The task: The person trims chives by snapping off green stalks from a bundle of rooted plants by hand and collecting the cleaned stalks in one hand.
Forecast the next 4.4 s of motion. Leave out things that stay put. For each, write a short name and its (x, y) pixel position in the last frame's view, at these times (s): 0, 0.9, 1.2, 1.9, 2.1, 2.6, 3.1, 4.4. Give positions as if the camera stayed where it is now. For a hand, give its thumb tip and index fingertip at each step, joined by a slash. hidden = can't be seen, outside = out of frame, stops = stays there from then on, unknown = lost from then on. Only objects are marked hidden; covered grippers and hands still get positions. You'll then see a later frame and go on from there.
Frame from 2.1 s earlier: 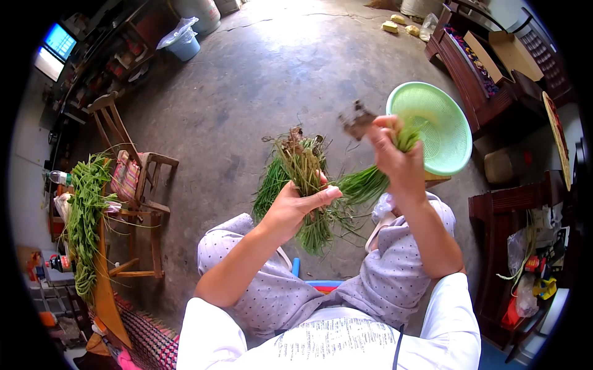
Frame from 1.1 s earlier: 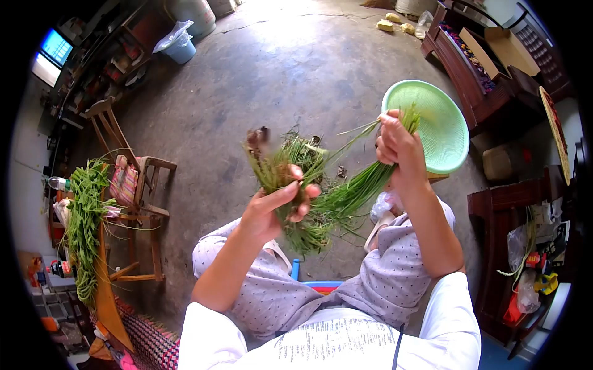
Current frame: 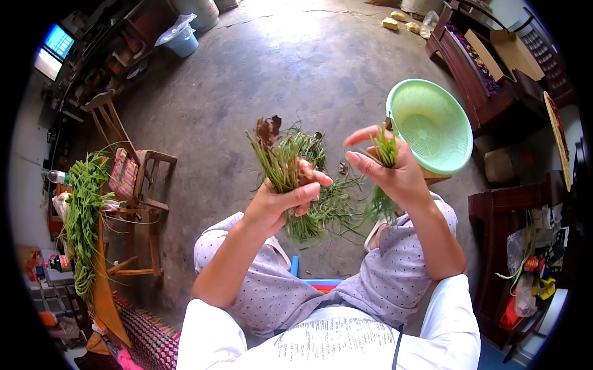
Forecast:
bundle of untrimmed chives with brown roots: (287, 180) (268, 186) (252, 182) (292, 178) (292, 179) (292, 185) (295, 184) (292, 188)
bunch of cleaned green chive stalks: (385, 171) (397, 173) (401, 175) (365, 179) (368, 173) (388, 163) (363, 190) (382, 182)
left hand: (312, 185)/(306, 169) (271, 161)/(272, 160) (244, 151)/(246, 152) (326, 180)/(325, 180) (326, 183)/(326, 182) (319, 184)/(321, 181) (325, 191)/(328, 186) (320, 193)/(323, 193)
right hand: (352, 158)/(353, 152) (414, 119)/(412, 127) (419, 125)/(413, 131) (336, 173)/(336, 171) (337, 174)/(343, 171) (361, 148)/(359, 148) (332, 179)/(332, 180) (349, 183)/(339, 168)

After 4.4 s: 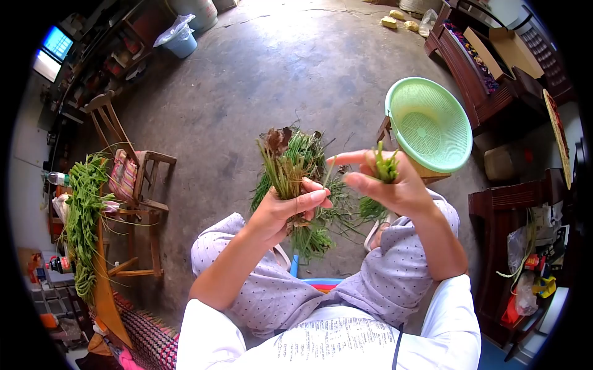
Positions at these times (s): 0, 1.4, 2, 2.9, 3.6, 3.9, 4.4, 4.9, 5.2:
bundle of untrimmed chives with brown roots: (291, 188) (237, 199) (290, 182) (293, 192) (291, 190) (290, 190) (276, 184) (281, 179) (282, 179)
bunch of cleaned green chive stalks: (381, 180) (415, 151) (373, 181) (372, 182) (370, 181) (391, 180) (412, 167) (358, 184) (362, 182)
left hand: (319, 192)/(322, 192) (224, 161)/(228, 158) (324, 189)/(306, 188) (318, 193)/(301, 191) (316, 194)/(300, 188) (318, 195)/(299, 190) (304, 182)/(286, 181) (317, 181)/(309, 182) (318, 183)/(316, 184)
right hand: (348, 182)/(338, 167) (441, 102)/(436, 102) (366, 135)/(365, 142) (338, 180)/(340, 180) (337, 188)/(337, 183) (366, 155)/(360, 152) (414, 124)/(403, 121) (331, 187)/(333, 179) (334, 186)/(337, 180)

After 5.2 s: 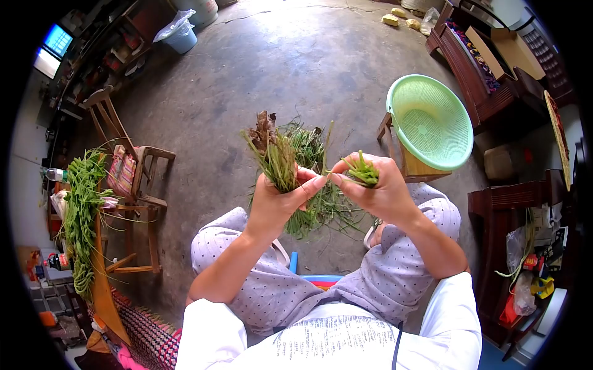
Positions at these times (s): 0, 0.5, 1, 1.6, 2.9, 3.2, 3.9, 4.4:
bundle of untrimmed chives with brown roots: (283, 174) (287, 178) (289, 180) (290, 182) (289, 187) (286, 192) (282, 187) (290, 188)
bunch of cleaned green chive stalks: (364, 178) (366, 175) (372, 173) (366, 189) (376, 174) (394, 157) (367, 177) (368, 178)
left hand: (320, 178)/(318, 179) (323, 181)/(306, 185) (323, 189)/(302, 182) (325, 192)/(305, 185) (318, 189)/(299, 183) (316, 198)/(295, 189) (315, 198)/(294, 188) (320, 198)/(303, 189)
right hand: (336, 181)/(339, 176) (339, 184)/(340, 176) (355, 175)/(350, 164) (334, 179)/(334, 177) (356, 163)/(353, 151) (374, 149)/(373, 136) (333, 184)/(338, 169) (335, 178)/(338, 173)

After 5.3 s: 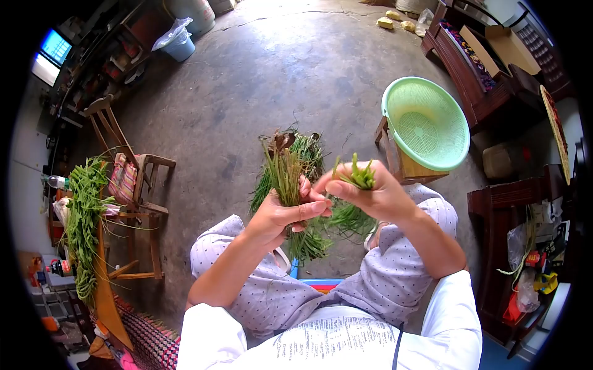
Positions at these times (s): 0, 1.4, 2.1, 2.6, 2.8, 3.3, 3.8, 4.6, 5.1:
bundle of untrimmed chives with brown roots: (290, 191) (263, 201) (248, 185) (285, 185) (284, 185) (283, 189) (281, 189) (283, 190) (287, 191)
bunch of cleaned green chive stalks: (357, 191) (404, 154) (375, 179) (358, 185) (352, 187) (375, 175) (357, 179) (376, 172) (358, 189)
left hand: (320, 205)/(304, 195) (274, 182)/(275, 192) (262, 169)/(263, 173) (320, 186)/(313, 180) (315, 186)/(312, 181) (312, 190)/(313, 183) (310, 193)/(311, 185) (310, 190)/(311, 182) (318, 197)/(317, 191)
right hand: (332, 189)/(328, 192) (423, 107)/(419, 101) (368, 134)/(369, 144) (337, 155)/(339, 162) (323, 171)/(322, 172) (350, 145)/(350, 147) (327, 186)/(330, 177) (345, 164)/(354, 175) (325, 185)/(327, 185)

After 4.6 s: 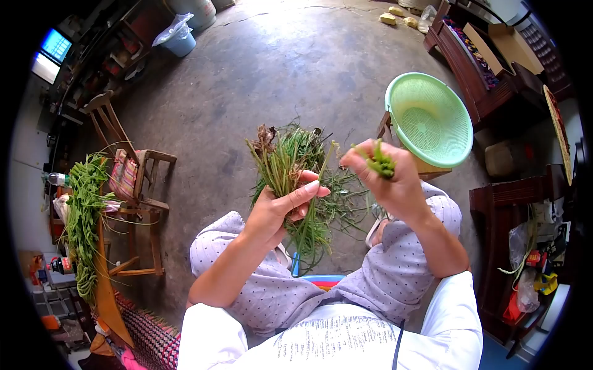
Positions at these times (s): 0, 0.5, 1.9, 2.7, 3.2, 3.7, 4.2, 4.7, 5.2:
bundle of untrimmed chives with brown roots: (285, 185) (289, 186) (283, 182) (282, 183) (291, 185) (293, 191) (288, 198) (286, 199) (284, 195)
bunch of cleaned green chive stalks: (381, 166) (362, 184) (361, 182) (385, 175) (365, 189) (371, 178) (385, 163) (388, 175) (387, 173)
left hand: (313, 185)/(314, 177) (322, 193)/(320, 186) (317, 188)/(317, 178) (315, 189)/(316, 180) (321, 193)/(322, 188) (316, 191)/(320, 191) (312, 210)/(309, 205) stops
right hand: (349, 159)/(358, 169) (328, 180)/(331, 180) (329, 181)/(328, 179) (357, 148)/(358, 150) (332, 182)/(332, 180) (339, 174)/(339, 173) (367, 155)/(369, 148) (353, 184)/(350, 166) (356, 175)/(356, 173)

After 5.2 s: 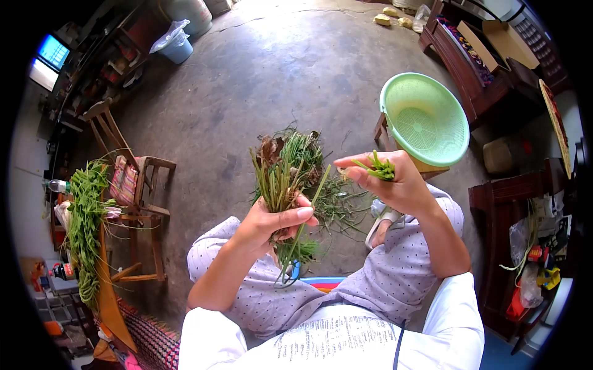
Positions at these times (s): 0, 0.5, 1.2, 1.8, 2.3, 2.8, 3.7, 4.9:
bundle of untrimmed chives with brown roots: (280, 198) (293, 191) (293, 196) (258, 180) (277, 183) (275, 185) (288, 190) (286, 188)
bunch of cleaned green chive stalks: (381, 173) (364, 192) (380, 173) (376, 169) (365, 176) (379, 166) (360, 180) (366, 178)
left hand: (309, 211)/(307, 204) (324, 200)/(325, 192) (317, 218)/(324, 214) (286, 173)/(284, 172) (313, 184)/(305, 178) (308, 186)/(306, 177) (314, 188)/(316, 191) (310, 185)/(316, 188)
right hand: (349, 176)/(350, 175) (344, 164)/(348, 179) (369, 123)/(361, 124) (357, 132)/(348, 137) (329, 173)/(331, 171) (351, 148)/(348, 144) (329, 184)/(328, 181) (334, 183)/(330, 177)

